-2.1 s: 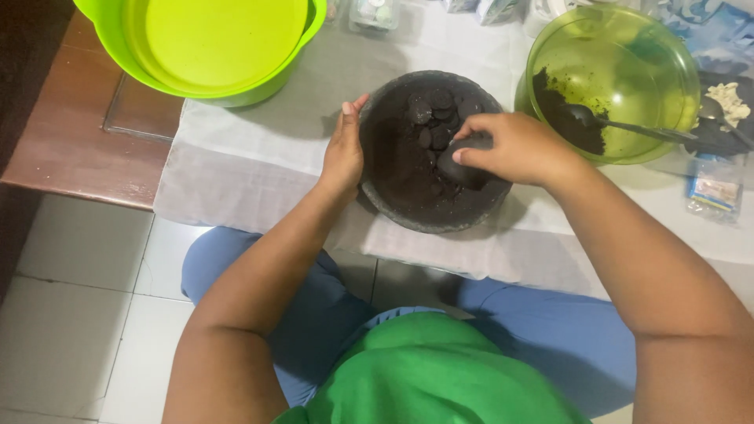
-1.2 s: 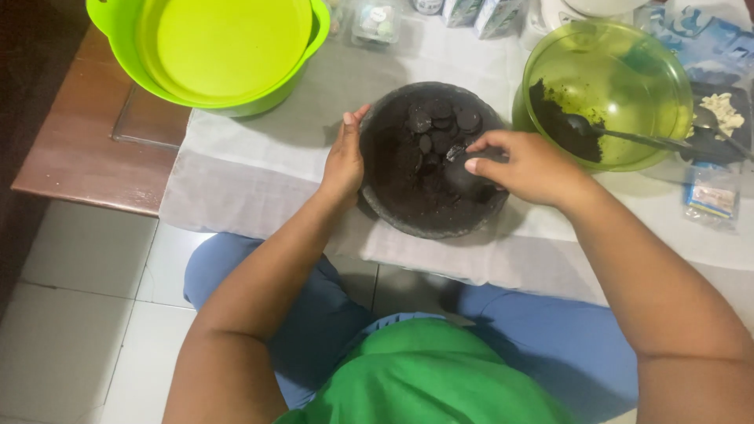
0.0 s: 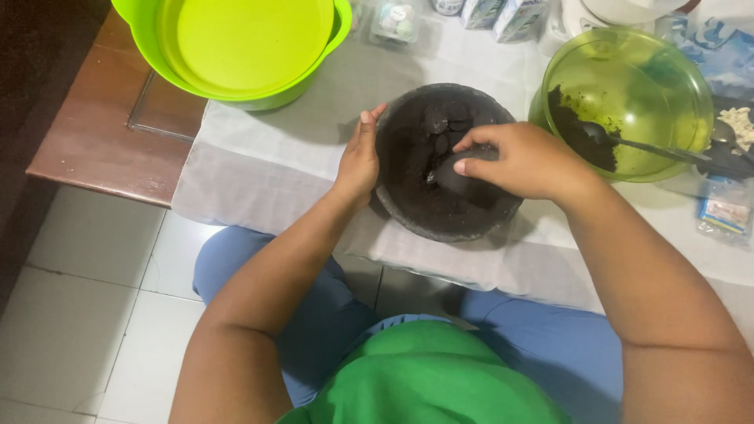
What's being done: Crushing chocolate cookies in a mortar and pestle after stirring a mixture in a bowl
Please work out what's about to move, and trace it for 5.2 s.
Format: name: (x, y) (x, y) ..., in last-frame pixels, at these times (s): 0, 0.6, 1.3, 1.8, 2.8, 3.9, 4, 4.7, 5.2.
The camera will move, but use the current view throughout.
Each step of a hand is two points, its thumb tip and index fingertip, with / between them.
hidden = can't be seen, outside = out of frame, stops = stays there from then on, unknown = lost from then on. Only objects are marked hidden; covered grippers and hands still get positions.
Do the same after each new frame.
dark stone pestle: (462, 172) (439, 170) (444, 149) (445, 170) (429, 164) (461, 150) (455, 160) (438, 167) (428, 175)
right hand: (466, 170)/(464, 155) (442, 176)/(441, 154) (447, 151)/(442, 130) (453, 180)/(449, 152) (432, 169)/(429, 148) (462, 156)/(462, 136) (455, 165)/(454, 146) (444, 180)/(445, 154) (435, 187)/(432, 159)

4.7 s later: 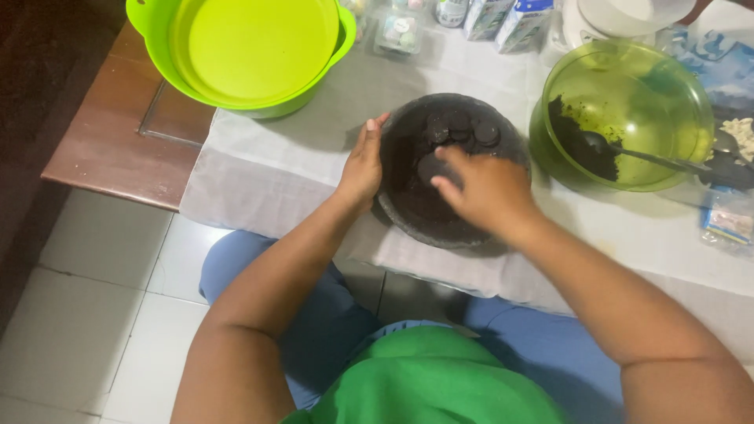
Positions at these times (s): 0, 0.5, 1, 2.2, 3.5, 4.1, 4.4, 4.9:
dark stone pestle: (437, 170) (427, 178) (428, 183) (508, 144) (469, 168) (427, 171) (420, 176) (451, 205)
right hand: (443, 183)/(444, 157) (434, 190)/(431, 162) (434, 197)/(432, 170) (512, 147)/(512, 127) (473, 175)/(473, 150) (434, 188)/(432, 158) (425, 196)/(425, 168) (458, 219)/(455, 194)

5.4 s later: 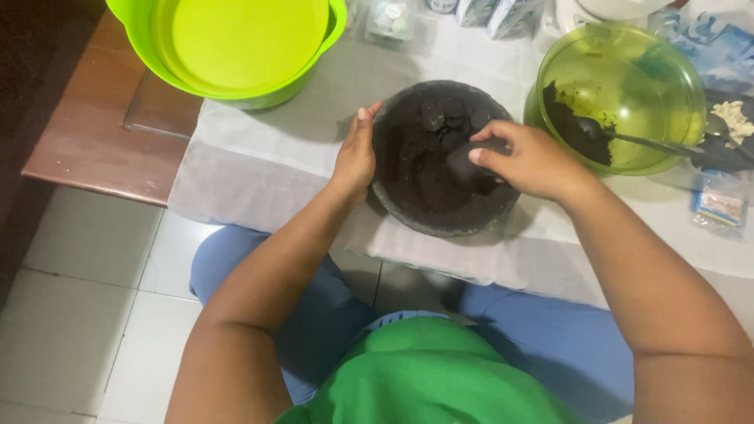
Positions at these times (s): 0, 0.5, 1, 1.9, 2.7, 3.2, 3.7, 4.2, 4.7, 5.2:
dark stone pestle: (474, 160) (432, 185) (451, 162) (416, 165) (435, 170) (416, 168) (440, 177) (428, 176) (476, 130) (467, 147)
right hand: (479, 160)/(477, 144) (439, 199)/(441, 175) (457, 172)/(456, 143) (425, 177)/(422, 152) (443, 183)/(442, 156) (415, 167)/(416, 154) (451, 187)/(451, 161) (435, 182)/(432, 162) (481, 131)/(480, 112) (471, 144)/(468, 130)

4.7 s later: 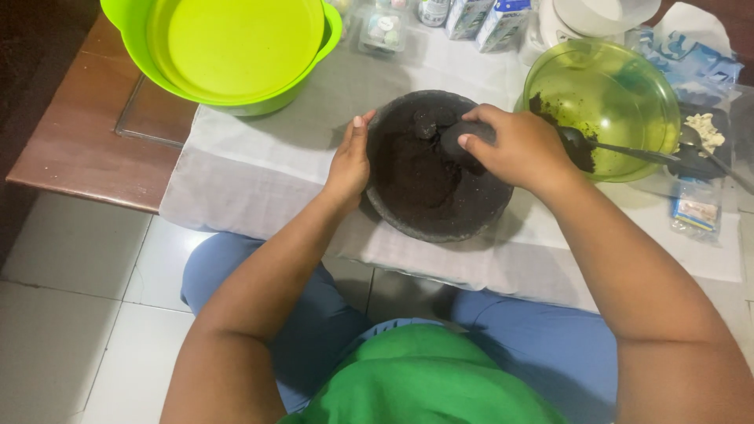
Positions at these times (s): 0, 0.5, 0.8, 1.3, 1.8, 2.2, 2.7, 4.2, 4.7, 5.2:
dark stone pestle: (464, 141) (456, 157) (437, 190) (422, 182) (425, 156) (402, 170) (406, 178) (456, 180) (445, 171) (412, 165)
right hand: (470, 142)/(468, 124) (460, 155)/(457, 141) (446, 205)/(446, 178) (429, 200)/(425, 171) (429, 159)/(430, 138) (409, 185)/(408, 158) (412, 182)/(406, 161) (462, 187)/(462, 167) (450, 178)/(451, 154) (419, 180)/(420, 153)

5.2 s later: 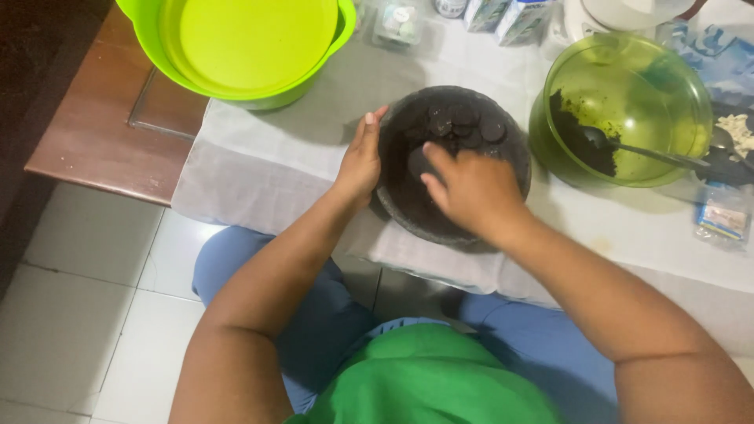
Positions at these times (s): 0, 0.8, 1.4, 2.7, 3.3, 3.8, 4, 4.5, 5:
dark stone pestle: (423, 164) (426, 186) (436, 188) (451, 180) (424, 184) (420, 168) (409, 194) (487, 170) (500, 157)
right hand: (430, 180)/(431, 152) (430, 202)/(430, 173) (438, 206)/(434, 183) (456, 189)/(458, 169) (425, 204)/(421, 179) (424, 162)/(425, 150) (419, 199)/(411, 177) (495, 178)/(497, 144) (505, 157)/(508, 142)

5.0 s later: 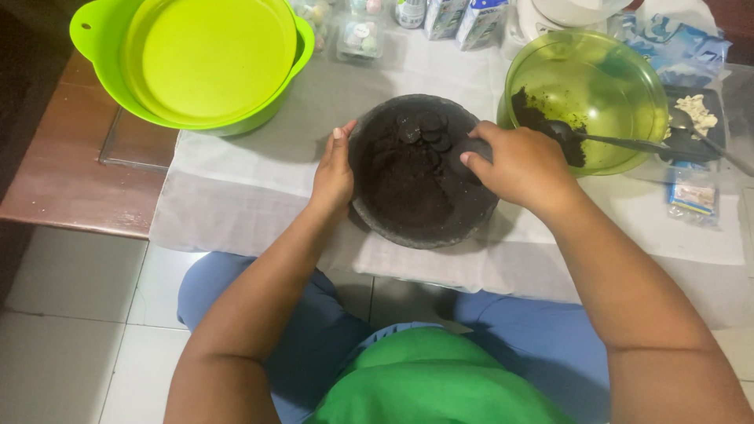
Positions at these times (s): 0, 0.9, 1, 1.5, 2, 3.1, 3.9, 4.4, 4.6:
dark stone pestle: (470, 158) (417, 188) (416, 184) (419, 159) (425, 172) (418, 180) (461, 150) (441, 177) (428, 186)
right hand: (474, 158)/(476, 142) (422, 206)/(422, 178) (423, 199)/(422, 172) (423, 159)/(423, 141) (431, 179)/(427, 157) (425, 189)/(423, 165) (462, 143)/(462, 133) (443, 182)/(443, 159) (436, 201)/(435, 175)

